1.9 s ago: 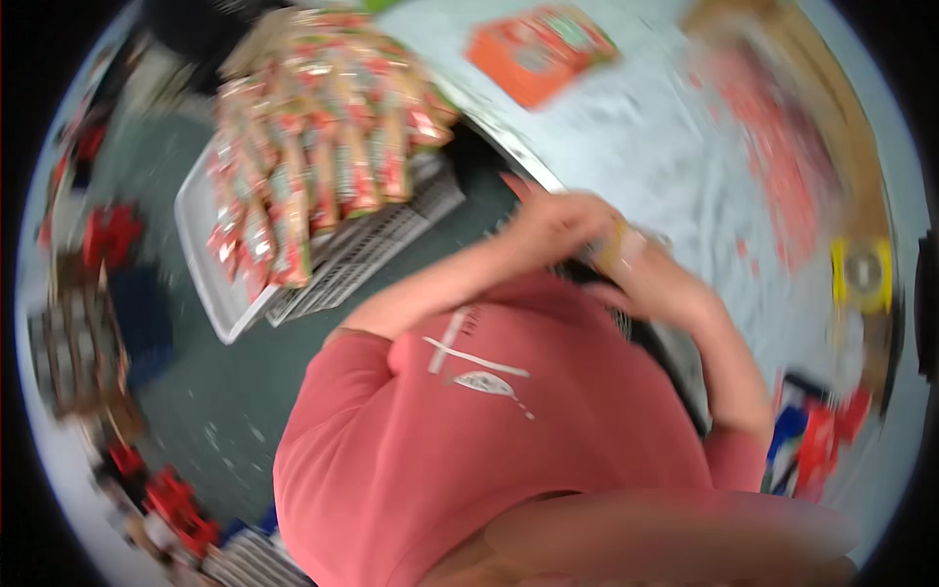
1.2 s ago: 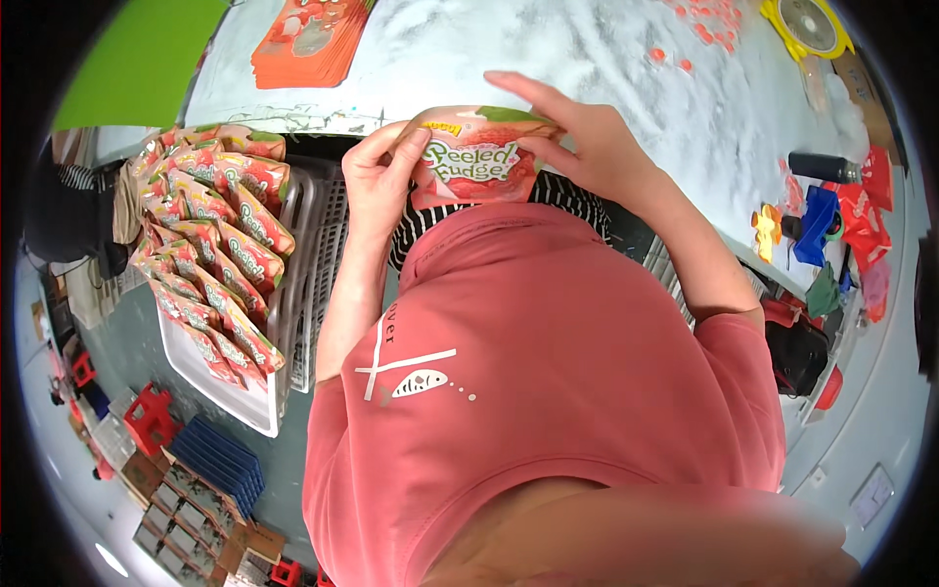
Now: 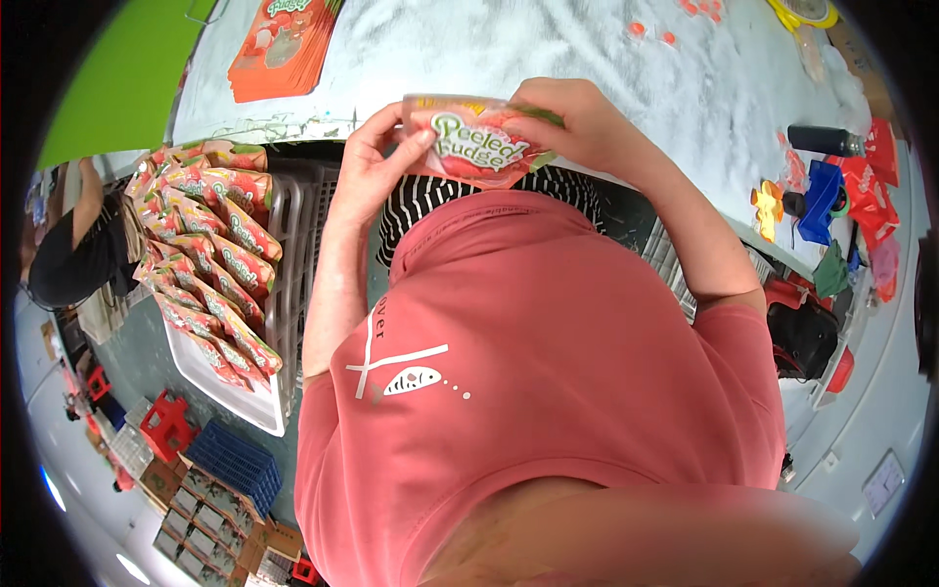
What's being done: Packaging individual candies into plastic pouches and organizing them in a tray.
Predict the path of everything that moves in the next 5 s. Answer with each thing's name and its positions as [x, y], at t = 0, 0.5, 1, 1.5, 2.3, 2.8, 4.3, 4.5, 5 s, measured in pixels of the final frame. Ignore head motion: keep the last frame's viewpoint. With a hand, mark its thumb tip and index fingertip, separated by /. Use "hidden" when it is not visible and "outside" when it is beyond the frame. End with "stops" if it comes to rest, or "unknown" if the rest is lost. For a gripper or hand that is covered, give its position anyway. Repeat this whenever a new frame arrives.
red Peeled Fudge pouch: [472, 142] [454, 118] [369, 72] [271, 199] [193, 336] [191, 318] hidden hidden hidden
red Peeled Fudge pouch: [283, 40] [283, 40] [283, 40] [283, 40] [283, 40] [283, 40] [352, 47] [406, 66] [400, 58]
left hand: [428, 128]/[432, 116] [385, 146]/[393, 136] [415, 145]/[377, 123] [247, 242]/[241, 238] [200, 361]/[200, 363] [200, 321]/[207, 313] [357, 89]/[348, 76] [442, 59]/[436, 66] [452, 86]/[444, 96]
right hand: [508, 126]/[518, 116] [507, 82]/[502, 88] [405, 31]/[392, 47] [366, 18]/[364, 34] [423, 156]/[424, 164] [382, 92]/[386, 101] [422, 24]/[424, 26] [453, 74]/[460, 73] [479, 94]/[480, 83]

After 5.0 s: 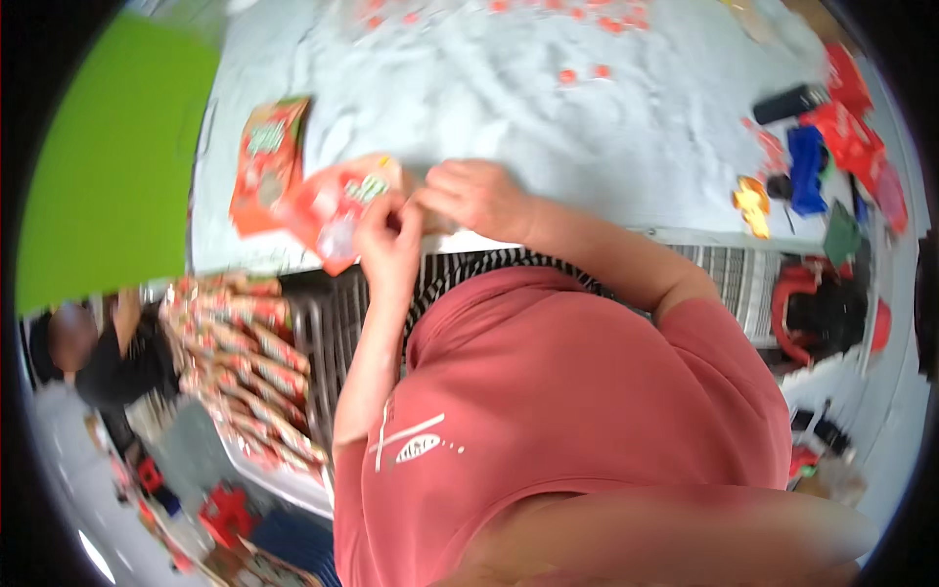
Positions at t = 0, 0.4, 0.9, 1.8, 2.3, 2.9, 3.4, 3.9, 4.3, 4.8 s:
red Peeled Fudge pouch: [349, 205] [387, 178] [421, 180] [492, 263] [475, 258] [441, 264] [433, 275] [408, 275] [408, 268] [409, 265]
left hand: [414, 200]/[410, 212] [446, 204]/[440, 215] [473, 222]/[463, 234] [516, 272]/[509, 223] [466, 239]/[461, 238] [424, 237]/[424, 220] [412, 247]/[417, 229] [390, 261]/[389, 240] stops
right hand: [436, 205]/[433, 195] [445, 190]/[429, 189] [441, 194]/[423, 183] [493, 294]/[474, 280] [600, 150]/[591, 138] [558, 46]/[555, 21] outside outside outside outside

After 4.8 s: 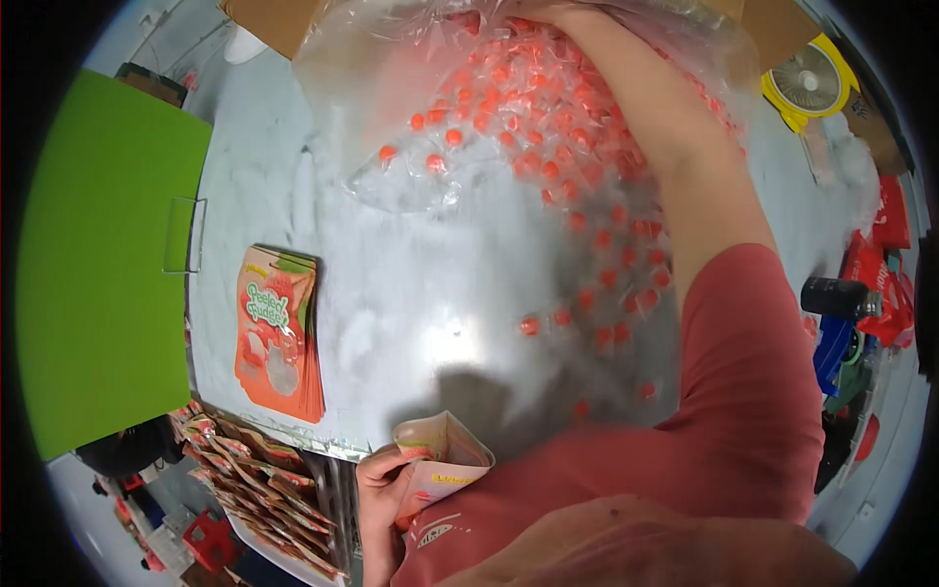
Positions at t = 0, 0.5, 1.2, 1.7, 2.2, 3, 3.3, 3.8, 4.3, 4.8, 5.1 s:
red Peeled Fudge pouch: [439, 467] [414, 495] [383, 501] [402, 513] [416, 498] [428, 491] [421, 488] [428, 488] stops
bunch of wrapped red candies: hidden hidden hidden [458, 378] [466, 382] [456, 359] [469, 389] [468, 361] [475, 363] [473, 353] [468, 360]
left hand: [418, 464]/[422, 448] [393, 493]/[385, 475] [375, 505]/[362, 500] [394, 513]/[391, 509] [397, 501]/[394, 495] [406, 496]/[403, 488] [400, 493]/[397, 485] [406, 491]/[403, 483] stops
right hand: [499, 9]/outside [560, 119]/[543, 85] [600, 305]/[594, 256] [489, 379]/[471, 348] [529, 387]/[514, 368] [450, 401]/[431, 379] [521, 401]/[513, 374] [508, 387]/[488, 369] [441, 328]/[421, 307] [498, 281]/[483, 264] [466, 328]/[443, 306]

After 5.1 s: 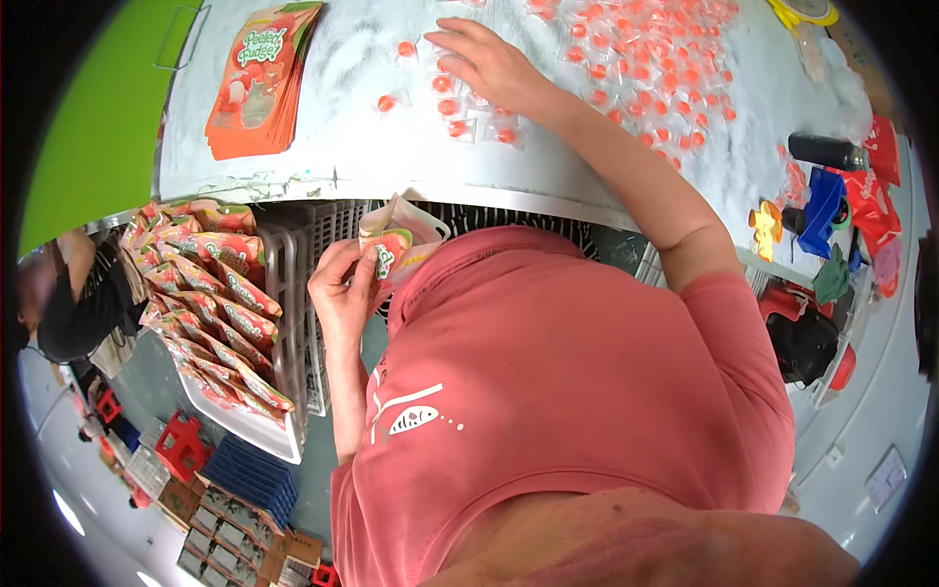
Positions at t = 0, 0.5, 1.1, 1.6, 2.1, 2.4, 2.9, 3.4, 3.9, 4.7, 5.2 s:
red Peeled Fudge pouch: [396, 248] [393, 244] [387, 254] [398, 254] [406, 257] [411, 255] [414, 258] [419, 250] [372, 261] [364, 241] [340, 177]
bunch of wrapped red candies: [452, 97] [454, 90] [454, 90] [402, 90] [395, 85] [395, 85] [395, 85] [395, 85] [399, 95] [401, 68] [436, 47]
left hand: [371, 250]/[370, 241] [372, 246]/[374, 234] [367, 259]/[372, 250] [379, 256]/[383, 245] [382, 257]/[382, 247] [387, 257]/[385, 249] [391, 260]/[389, 252] [391, 253]/[391, 246] [350, 270]/[348, 261] [346, 253]/[339, 238] [318, 196]/[309, 185]
right hand: [453, 58]/[433, 38] [515, 112]/[516, 74] [495, 107]/[494, 73] [473, 132]/[463, 98] [559, 81]/[562, 52] [590, 95]/[594, 67] [589, 51]/[589, 34] [524, 124]/[536, 74] [396, 168]/[379, 91] [403, 94]/[393, 72] [403, 33]/[411, 30]

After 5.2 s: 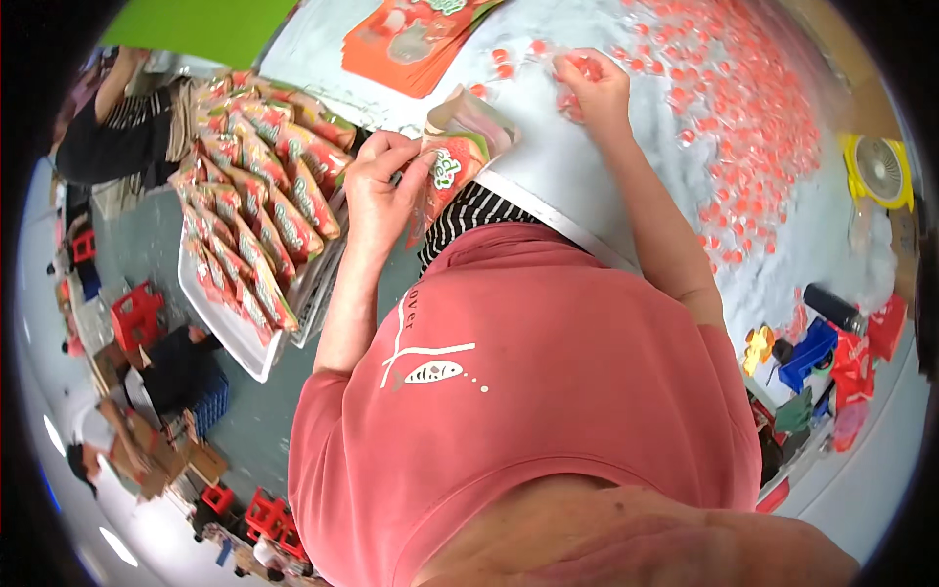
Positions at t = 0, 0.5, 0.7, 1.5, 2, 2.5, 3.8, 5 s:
red Peeled Fudge pouch: [458, 154] [503, 119] [500, 116] [502, 127] [400, 86] [381, 107] [451, 129] [529, 129]
bunch of wrapped red candies: [575, 85] [565, 37] [560, 53] hidden hidden hidden hidden hidden
small handful of wrapped red candies: hidden hidden hidden hidden [511, 83] [489, 105] [557, 48] hidden
left hand: [431, 159]/[428, 146] [483, 105]/[482, 91] [480, 99]/[482, 86] [483, 106]/[487, 92] [371, 111]/[368, 102] [354, 130]/[351, 125] [416, 126]/[415, 110] [491, 96]/[502, 74]
right hand: [559, 60]/[563, 60] [570, 9]/[560, 10] [553, 37]/[547, 16] [515, 71]/[511, 21] [512, 70]/[521, 24] [471, 140]/[455, 106] [536, 37]/[526, 29] [567, 164]/[548, 144]

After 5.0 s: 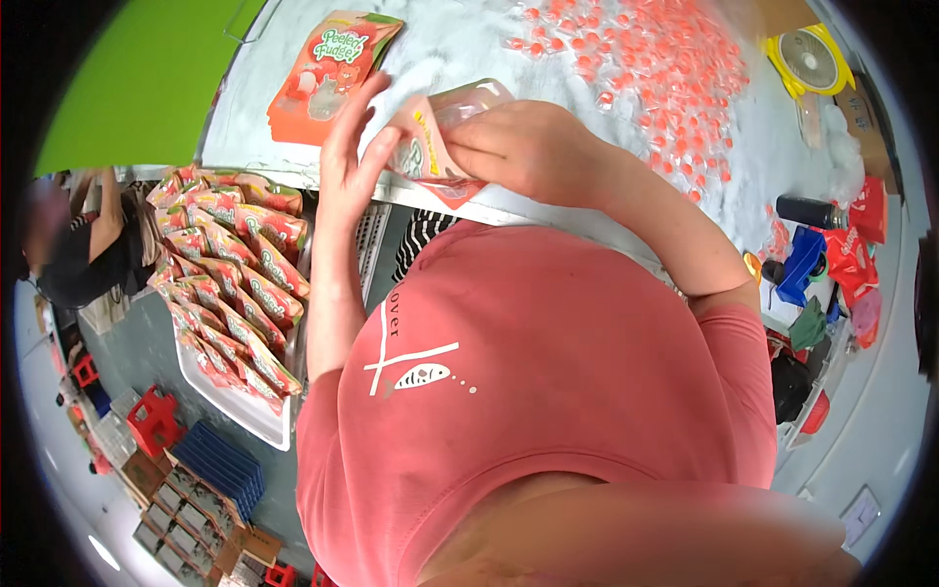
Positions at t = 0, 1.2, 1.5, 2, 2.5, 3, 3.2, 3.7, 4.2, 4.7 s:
red Peeled Fudge pouch: [443, 144] [449, 168] [461, 168] [480, 182] [481, 188] [486, 175] [466, 167] [468, 179] [445, 176] [295, 280]
left hand: [400, 126]/[404, 102] [406, 166]/[416, 153] [420, 161]/[423, 149] [436, 158]/[437, 147] [458, 167]/[460, 164] [423, 173]/[430, 171] [405, 172]/[414, 170] [414, 152]/[421, 148] [386, 187]/[396, 175] [242, 319]/[236, 304]
right hand: [487, 162]/[464, 151] [505, 167]/[506, 154] [518, 146]/[520, 135] [514, 152]/[505, 124] [508, 164]/[520, 158] [506, 143]/[523, 138] [509, 148]/[516, 147] [510, 158]/[520, 158] [488, 139]/[482, 139] [403, 168]/[404, 182]

